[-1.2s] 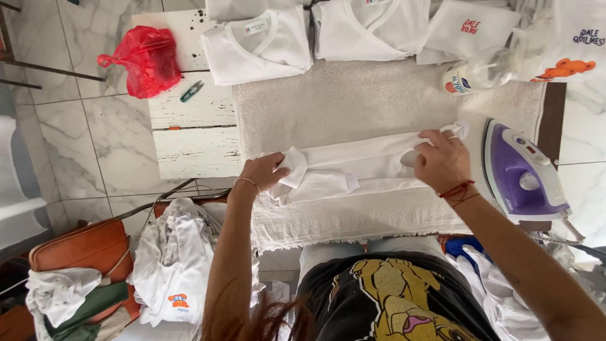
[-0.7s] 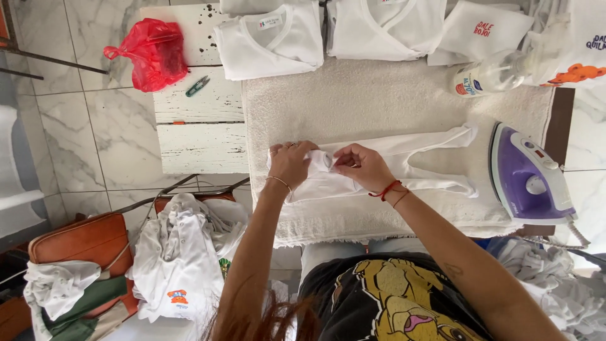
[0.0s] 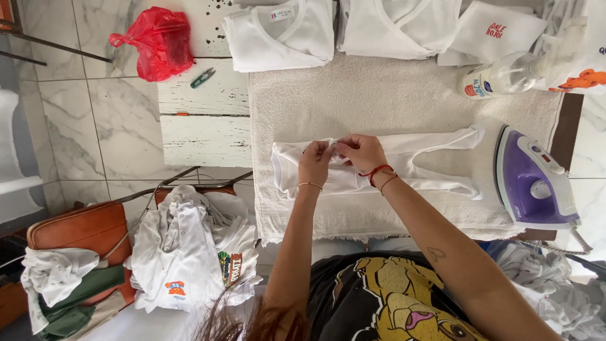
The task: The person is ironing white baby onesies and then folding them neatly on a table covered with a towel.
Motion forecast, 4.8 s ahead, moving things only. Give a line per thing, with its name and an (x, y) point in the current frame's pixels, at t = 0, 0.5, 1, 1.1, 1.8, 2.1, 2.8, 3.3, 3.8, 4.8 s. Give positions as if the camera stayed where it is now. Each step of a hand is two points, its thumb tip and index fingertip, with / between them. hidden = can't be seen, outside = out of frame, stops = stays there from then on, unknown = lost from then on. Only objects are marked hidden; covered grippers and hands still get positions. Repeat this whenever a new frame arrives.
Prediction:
left hand: (333, 147)/(330, 149) (321, 150)/(326, 151) (318, 147)/(324, 150) (316, 147)/(320, 145) (320, 153)/(325, 142) (321, 153)/(326, 143) (280, 138)/(279, 138) (276, 130)/(269, 136) (295, 148)/(290, 143) (440, 197)/(441, 188)
right hand: (336, 146)/(337, 143) (334, 141)/(338, 145) (325, 159)/(335, 155) (327, 160)/(339, 159) (342, 160)/(345, 155) (336, 163)/(339, 163) (345, 156)/(349, 146) (352, 159)/(353, 151) (324, 173)/(318, 150) (453, 153)/(450, 147)

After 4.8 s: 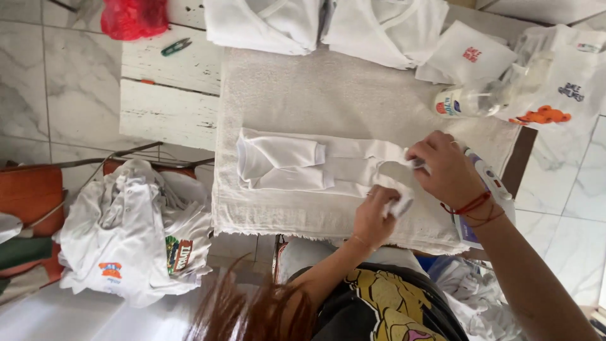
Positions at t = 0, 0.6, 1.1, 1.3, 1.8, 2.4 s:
white long-sleeved footed baby onesie: (339, 165) (287, 171) (298, 168) stops
left hand: (395, 206)/(397, 197) (307, 181)/(310, 169) (304, 189)/(296, 180) (319, 184)/(312, 175) (318, 184)/(326, 171) (296, 156)/(290, 157)
right hand: (412, 164)/(411, 158) (333, 155)/(331, 146) (342, 202)/(346, 195) (358, 195)/(357, 198) (335, 197)/(331, 183) (302, 183)/(305, 159)

